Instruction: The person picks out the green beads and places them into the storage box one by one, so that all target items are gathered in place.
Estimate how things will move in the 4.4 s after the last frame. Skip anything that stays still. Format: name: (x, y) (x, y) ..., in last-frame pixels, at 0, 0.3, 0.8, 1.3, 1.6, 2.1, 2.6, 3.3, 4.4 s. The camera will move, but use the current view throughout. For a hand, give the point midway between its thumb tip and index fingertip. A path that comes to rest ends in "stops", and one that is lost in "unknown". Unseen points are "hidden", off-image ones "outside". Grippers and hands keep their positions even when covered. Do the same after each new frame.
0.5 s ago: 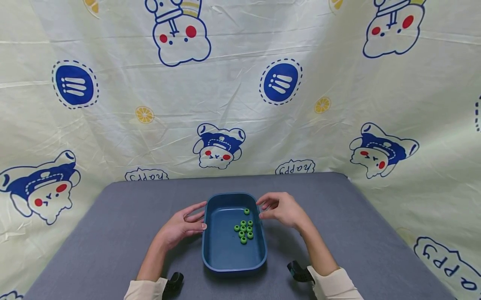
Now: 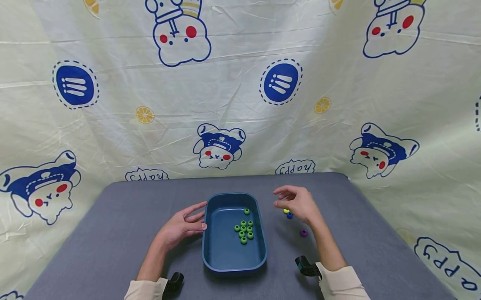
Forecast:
green bead: (292, 211) (292, 211) (292, 211) (292, 211) (292, 211) (292, 212) (291, 210) (278, 203) (249, 212)
right hand: (282, 197) (291, 196) (298, 200) (300, 207) (300, 210) (300, 212) (299, 210) (285, 203) (256, 211)

